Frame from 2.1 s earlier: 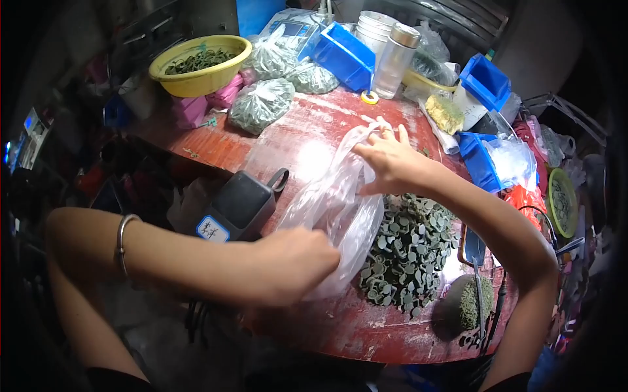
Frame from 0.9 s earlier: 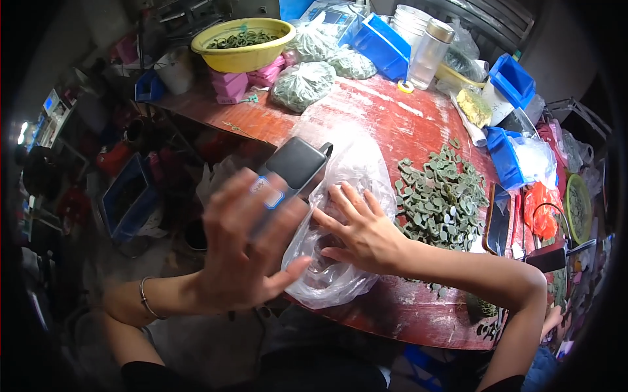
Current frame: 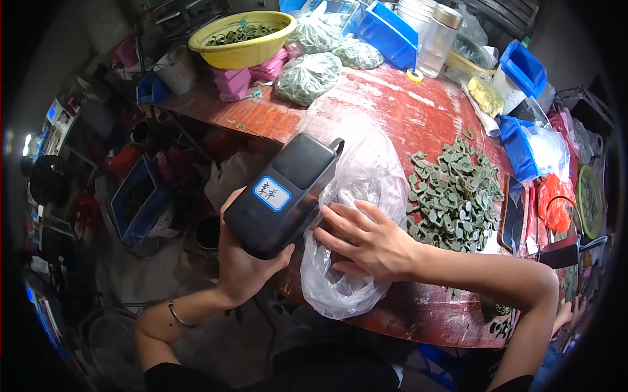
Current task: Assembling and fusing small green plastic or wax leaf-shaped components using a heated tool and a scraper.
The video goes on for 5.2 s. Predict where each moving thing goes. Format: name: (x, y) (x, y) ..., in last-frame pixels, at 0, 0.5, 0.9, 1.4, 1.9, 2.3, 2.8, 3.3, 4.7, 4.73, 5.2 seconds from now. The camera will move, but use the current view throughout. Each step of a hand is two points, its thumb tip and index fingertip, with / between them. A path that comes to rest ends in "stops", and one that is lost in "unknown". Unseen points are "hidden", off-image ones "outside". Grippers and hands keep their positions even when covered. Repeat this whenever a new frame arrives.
clear plastic bag: (351, 220) (347, 230) (345, 235) (360, 236) (351, 234) (354, 239) (384, 224) stops
black power bank with label: (281, 194) (271, 187) (273, 188) (279, 190) (278, 188) (283, 198) (301, 197) stops
left hand: (289, 247)/(251, 195) (277, 240)/(252, 195) (279, 243)/(254, 199) (286, 245)/(248, 195) (282, 241)/(255, 197) (288, 251)/(252, 195) (350, 349)/(382, 337) (419, 279)/(435, 250) (438, 299)/(447, 289) (440, 300)/(447, 289) (440, 295)/(444, 284)
right hand: (338, 265)/(320, 231) (334, 271)/(321, 227) (329, 269)/(321, 236) (344, 268)/(338, 244) (337, 269)/(331, 242) (340, 276)/(338, 256) (489, 259)/(487, 236) (486, 305)/(501, 288) (442, 306)/(459, 289) (442, 306)/(459, 290) (452, 302)/(467, 281)

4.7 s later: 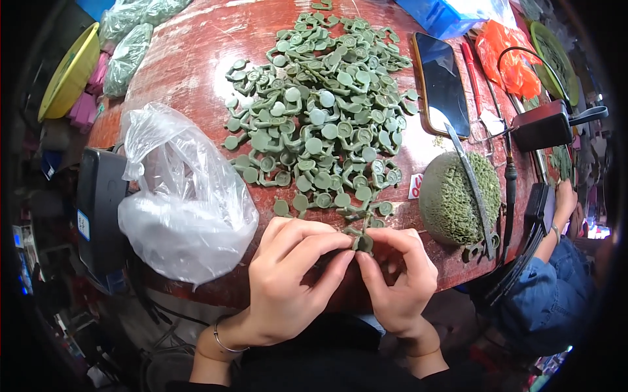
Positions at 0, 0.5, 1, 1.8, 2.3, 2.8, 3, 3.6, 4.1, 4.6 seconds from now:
handful of green wax pieces: (362, 241) (337, 252) (334, 271) (326, 282) (313, 270) (231, 272) (258, 276) (274, 299) (275, 293) (277, 293)
green wax piece: hidden hidden hidden hidden hidden (325, 252) (322, 260) (330, 293) (334, 298) (325, 300)
left hand: (344, 254)/(343, 240) (316, 263)/(318, 243) (311, 276)/(319, 258) (316, 272)/(334, 262) (291, 263)/(326, 236) (261, 267)/(282, 253) (297, 278)/(304, 253) (323, 296)/(318, 276) (320, 293)/(320, 281) (316, 298)/(325, 282)
right hand: (361, 256)/(372, 231) (356, 260)/(370, 224) (341, 289)/(341, 266) (321, 299)/(335, 282) (356, 295)/(361, 285) (338, 260)/(344, 239) (331, 276)/(342, 251) (334, 293)/(344, 279) (330, 308)/(345, 293) (318, 316)/(329, 298)

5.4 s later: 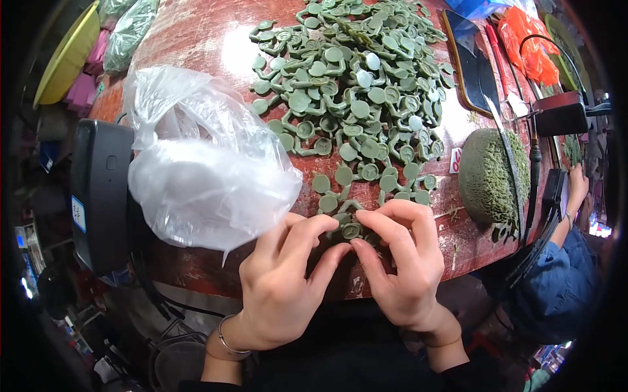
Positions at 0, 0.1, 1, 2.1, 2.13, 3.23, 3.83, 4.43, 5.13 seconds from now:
handful of green wax pieces: hidden hidden (292, 312) (290, 289) (290, 289) (282, 287) (297, 270) (316, 251) (291, 272)
green wax piece: hidden hidden (352, 283) (344, 281) (344, 281) (334, 275) hidden hidden hidden
green wax piece: hidden hidden (381, 271) (394, 288) (394, 288) (384, 281) hidden hidden hidden
green wax piece: hidden hidden hidden hidden hidden hidden hidden (342, 216) (342, 255)
green wax piece: hidden hidden hidden hidden hidden hidden hidden (395, 245) (400, 265)
left hand: (338, 247)/(331, 221) (337, 252)/(332, 225) (335, 280)/(340, 271) (337, 272)/(338, 263) (338, 272)/(338, 263) (329, 271)/(331, 260) (310, 276)/(321, 257) (341, 230)/(330, 205) (333, 253)/(327, 242)
right hand: (361, 240)/(368, 213) (365, 241)/(371, 216) (395, 276)/(398, 251) (394, 288)/(419, 261) (392, 290)/(418, 265) (382, 289)/(405, 274) (356, 241)/(370, 206) (393, 250)/(400, 229) (391, 271)/(409, 253)

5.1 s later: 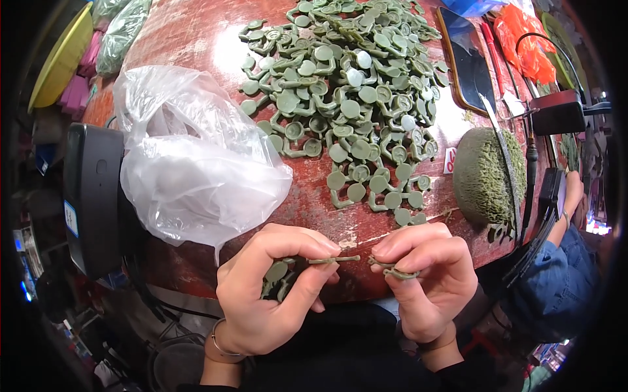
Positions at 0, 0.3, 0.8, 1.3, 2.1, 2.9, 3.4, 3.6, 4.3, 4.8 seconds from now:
handful of green wax pieces: (280, 277) (280, 280) (282, 284) (284, 279) (303, 284) (310, 308) (306, 311) (306, 307) (315, 283) (343, 268)
green wax piece: (332, 260) (336, 265) (339, 269) (335, 272) (341, 282) hidden hidden hidden hidden hidden
green wax piece: (392, 269) (393, 272) (396, 277) (393, 281) (397, 283) (368, 286) (373, 307) (374, 304) hidden hidden
left hand: (323, 258)/(316, 247) (327, 263)/(316, 255) (331, 268)/(319, 257) (332, 268)/(324, 254) (338, 283)/(361, 254) (375, 316)/(370, 279) (372, 314)/(370, 289) (372, 312)/(373, 287) (309, 278)/(330, 280) (389, 266)/(386, 244)
right hand: (383, 276)/(401, 258) (383, 278)/(401, 261) (386, 281)/(408, 267) (379, 289)/(406, 274) (382, 287)/(410, 274) (381, 270)/(362, 243) (369, 274)/(347, 268) (372, 271)/(350, 268) (416, 244)/(433, 220) (394, 248)/(420, 212)

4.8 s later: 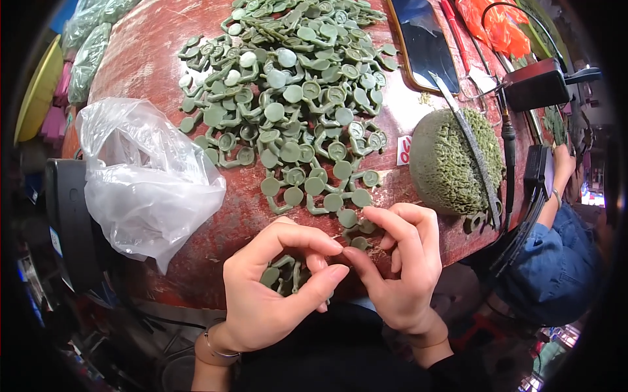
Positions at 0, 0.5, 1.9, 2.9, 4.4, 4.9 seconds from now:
handful of green wax pieces: (286, 275) (265, 271) (308, 262) (312, 278) (304, 291) (285, 266)
green wax piece: hidden hidden hidden hidden (361, 295) (324, 258)
left hand: (338, 271)/(331, 249) (289, 262)/(287, 245) (298, 239)/(328, 219) (315, 283)/(337, 242) (338, 307)/(353, 260) (316, 273)/(314, 231)
right hand: (354, 249)/(373, 210) (386, 257)/(400, 239) (379, 267)/(390, 250) (365, 272)/(382, 260) (386, 274)/(367, 243) (518, 152)/(525, 144)

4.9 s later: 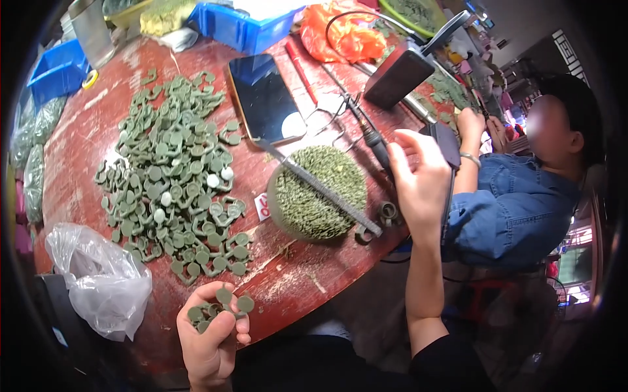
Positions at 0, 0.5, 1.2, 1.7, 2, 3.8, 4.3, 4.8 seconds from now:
black soldering iron: (376, 145) (392, 209) (359, 253) (337, 297) (323, 301) (320, 301) (319, 302) (354, 277)
green wax piece: (234, 302) (228, 289) (232, 296) (241, 294) stops
left hand: (227, 313)/(224, 285) (225, 298)/(213, 268) (228, 308)/(213, 270) (245, 308)/(221, 270) (247, 309)/(223, 273) (237, 306)/(216, 272) (237, 307)/(216, 273) (240, 311)/(219, 276)
right hand: (393, 149)/(400, 138) (372, 227)/(399, 220) (345, 270)/(376, 260) (320, 317)/(344, 293) (307, 326)/(328, 302) (304, 325)/(326, 301) (303, 327)/(328, 302) (330, 295)/(360, 281)

